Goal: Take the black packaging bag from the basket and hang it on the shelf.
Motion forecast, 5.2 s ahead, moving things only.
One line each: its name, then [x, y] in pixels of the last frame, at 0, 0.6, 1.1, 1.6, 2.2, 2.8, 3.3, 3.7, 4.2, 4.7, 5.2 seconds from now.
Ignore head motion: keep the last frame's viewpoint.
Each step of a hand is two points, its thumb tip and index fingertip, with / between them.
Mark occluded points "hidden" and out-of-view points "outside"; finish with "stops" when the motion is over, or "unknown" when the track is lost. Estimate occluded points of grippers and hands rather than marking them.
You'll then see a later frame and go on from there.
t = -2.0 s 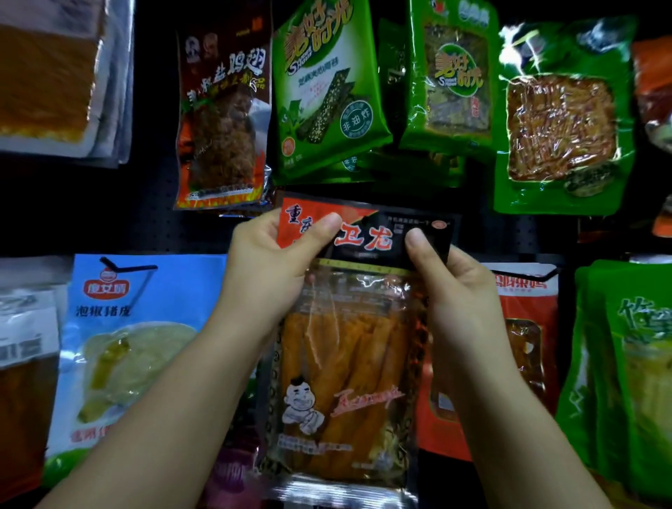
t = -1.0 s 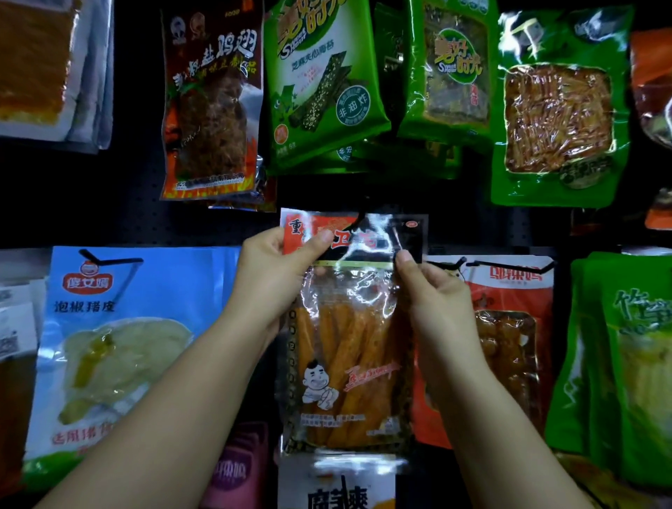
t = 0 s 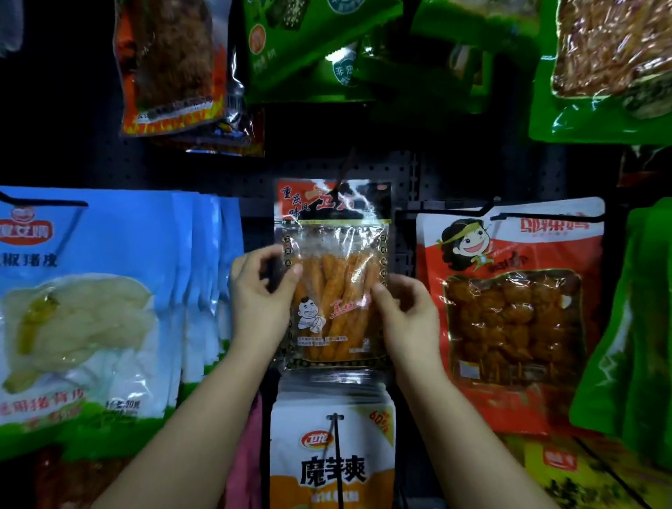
black and red spicy strip snack bag: [333, 279] [328, 273] [318, 401] stops
black and red spicy strip snack bag: hidden hidden hidden outside outside outside outside hidden outside outside [290, 341]
black and red spicy strip snack bag: hidden hidden hidden outside outside outside outside hidden hidden outside [372, 432]
left hand: [299, 263]/[287, 246] [302, 339]/[266, 303] outside unknown
right hand: [374, 282]/[384, 274] [361, 336]/[380, 316] outside unknown

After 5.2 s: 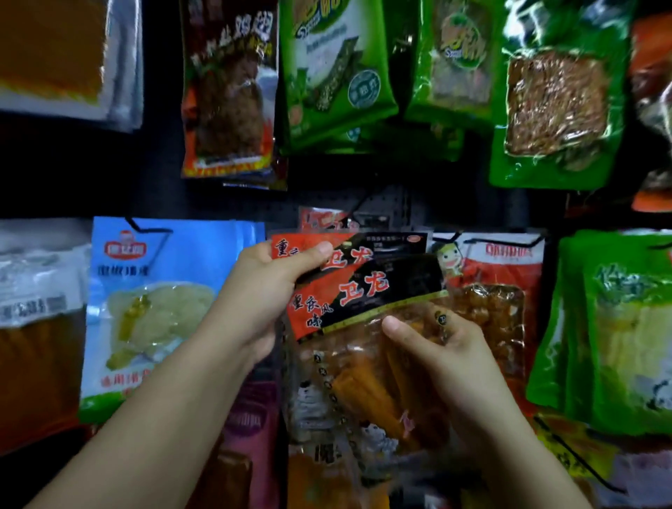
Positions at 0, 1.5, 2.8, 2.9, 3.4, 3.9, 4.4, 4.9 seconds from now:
black and red spicy strip snack bag: [326, 325] [345, 279] [326, 289] [325, 289] [324, 286] [340, 218] hidden hidden
black and red spicy strip snack bag: [383, 373] [410, 302] [375, 326] [374, 323] [380, 327] [349, 327] [356, 287] [353, 280]
left hand: [335, 246]/[328, 248] [373, 156]/[372, 157] [321, 227]/[322, 228] [323, 228]/[322, 228] [315, 228]/[296, 214] [330, 239]/[336, 243] [346, 174]/[344, 186] [350, 163]/[349, 179]
right hand: [386, 323]/[383, 322] [409, 247]/[400, 258] [378, 281]/[378, 284] [379, 280]/[378, 283] [383, 288]/[385, 296] [395, 256]/[383, 258] [403, 185]/[394, 195] [406, 179]/[397, 193]

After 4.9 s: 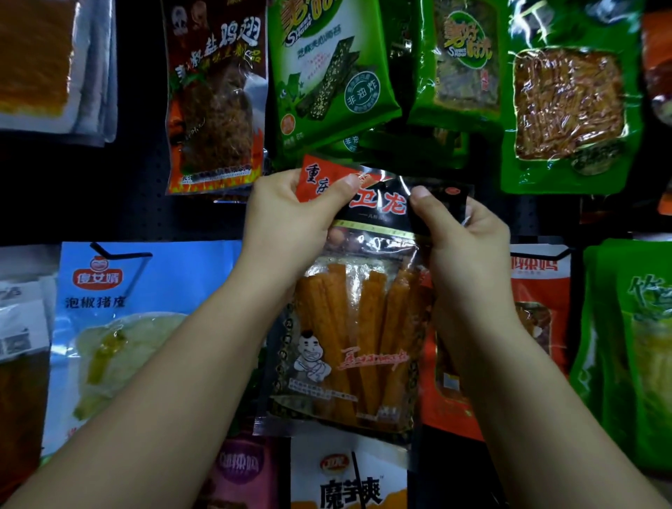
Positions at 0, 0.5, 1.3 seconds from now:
black and red spicy strip snack bag: [359, 306] [352, 323] [346, 316]
left hand: [351, 172]/[349, 190] [341, 204]/[338, 215] [319, 263]/[308, 267]
right hand: [415, 188]/[406, 203] [405, 222]/[394, 237] [379, 276]/[386, 293]

